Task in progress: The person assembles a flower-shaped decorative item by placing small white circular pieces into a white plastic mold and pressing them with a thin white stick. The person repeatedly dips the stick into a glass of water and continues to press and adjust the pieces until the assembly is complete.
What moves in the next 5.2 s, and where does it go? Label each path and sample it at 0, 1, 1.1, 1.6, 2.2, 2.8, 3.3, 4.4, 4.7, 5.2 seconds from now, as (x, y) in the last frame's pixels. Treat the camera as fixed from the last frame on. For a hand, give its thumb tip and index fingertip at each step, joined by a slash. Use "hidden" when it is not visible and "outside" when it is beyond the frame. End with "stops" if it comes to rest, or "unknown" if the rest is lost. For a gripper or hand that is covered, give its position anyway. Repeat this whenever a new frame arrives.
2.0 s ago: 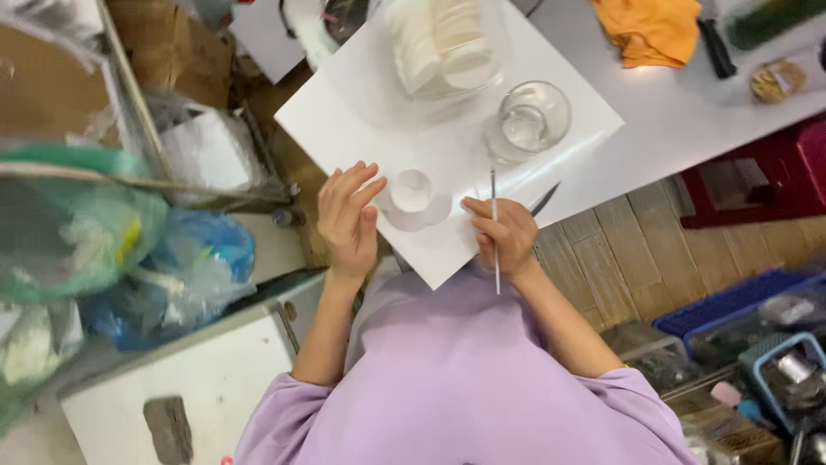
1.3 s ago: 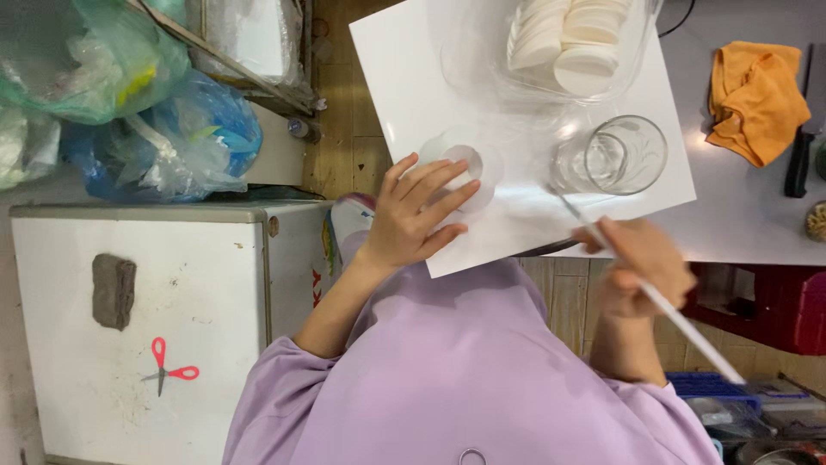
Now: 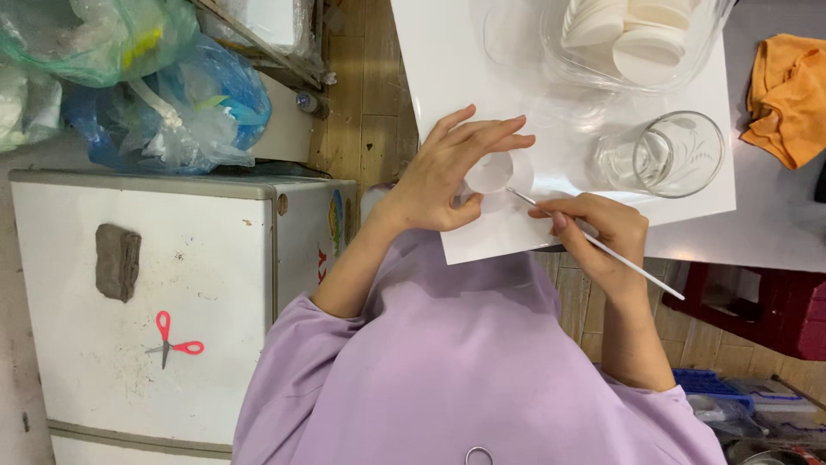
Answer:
white flower-shaped mold assembly: (494, 173) (489, 165) (483, 167) (484, 159) (487, 161) (484, 165) (396, 140) (418, 156) (409, 157) (405, 167)
left hand: (474, 202)/(515, 120) (491, 187)/(512, 116) (502, 180)/(510, 112) (513, 184)/(513, 108) (520, 171)/(519, 116) (514, 179)/(520, 144) (352, 106)/(368, 93) (393, 122)/(416, 96) (384, 125)/(401, 99) (374, 130)/(401, 107)
right hand: (555, 210)/(545, 201) (570, 213)/(555, 203) (577, 209)/(561, 200) (567, 215)/(552, 208) (572, 214)/(553, 206) (577, 212)/(560, 204) (572, 217)/(557, 211) (559, 215)/(554, 207) (560, 212)/(554, 206) (571, 215)/(555, 205)

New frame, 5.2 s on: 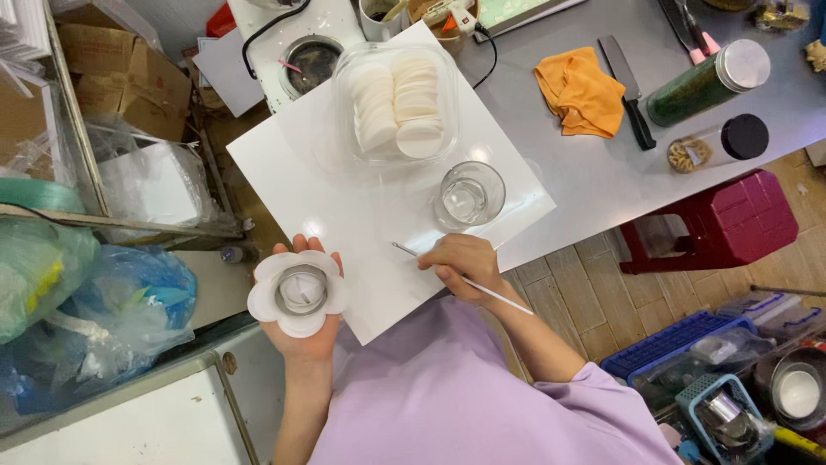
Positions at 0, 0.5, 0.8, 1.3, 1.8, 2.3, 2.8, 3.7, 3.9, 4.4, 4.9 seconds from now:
thin white stick: (462, 278) (575, 309) (755, 73) (583, 181) (569, 217) (499, 219) (500, 223) (502, 222) (509, 202) (525, 197) (423, 281)
white flower-shaped mold assembly: (298, 292) (307, 280) (306, 278) (315, 281) (308, 279) (311, 277) (313, 277) (316, 277) (319, 276) (316, 270) (338, 272)
clear drinking glass: (470, 196) (470, 196) (470, 196) (470, 196) (470, 196) (470, 196) (470, 196) (468, 206) (474, 191) (464, 175) (464, 175)
left hand: (259, 277)/(272, 249) (263, 265)/(290, 234) (256, 269)/(288, 236) (263, 268)/(296, 237) (270, 268)/(292, 232) (274, 265)/(294, 231) (275, 261)/(298, 228) (272, 261)/(303, 230) (274, 262)/(306, 230) (260, 258)/(302, 223) (270, 257)/(330, 210)
right hand: (434, 266)/(425, 262) (554, 321)/(520, 284) (711, 69)/(678, 95) (564, 162)/(552, 147) (534, 192)/(548, 166) (443, 245)/(494, 153) (459, 247)/(491, 158) (438, 234)/(500, 162) (445, 217)/(516, 144) (478, 208)/(527, 143) (385, 270)/(390, 271)

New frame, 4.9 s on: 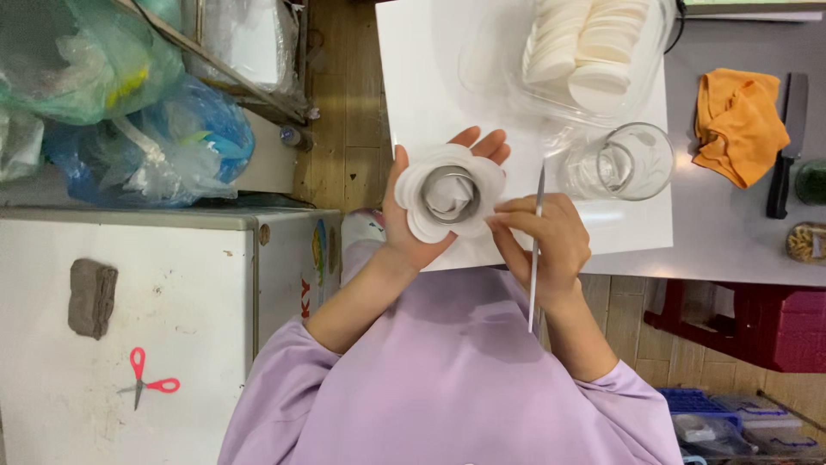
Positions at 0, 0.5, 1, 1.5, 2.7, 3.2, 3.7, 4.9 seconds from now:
thin white stick: (537, 245) (542, 232) (567, 246) (559, 246) (534, 254) (521, 247) (524, 243) (545, 250)
white flower-shaped mold assembly: (449, 194) (441, 185) (471, 170) (459, 169) (463, 148) (471, 150) (467, 142) (411, 140)
left hand: (394, 144)/(476, 128) (412, 142)/(474, 131) (493, 202)/(487, 134) (463, 200)/(475, 132) (474, 191)/(459, 158) (490, 182)/(491, 155) (465, 162)/(482, 139) (362, 129)/(413, 107)
right hand: (498, 216)/(511, 219) (505, 199)/(510, 202) (534, 209)/(546, 214) (528, 210)/(541, 213) (500, 223)/(507, 220) (489, 215)/(497, 208) (491, 212)/(502, 209) (512, 216)/(516, 212)

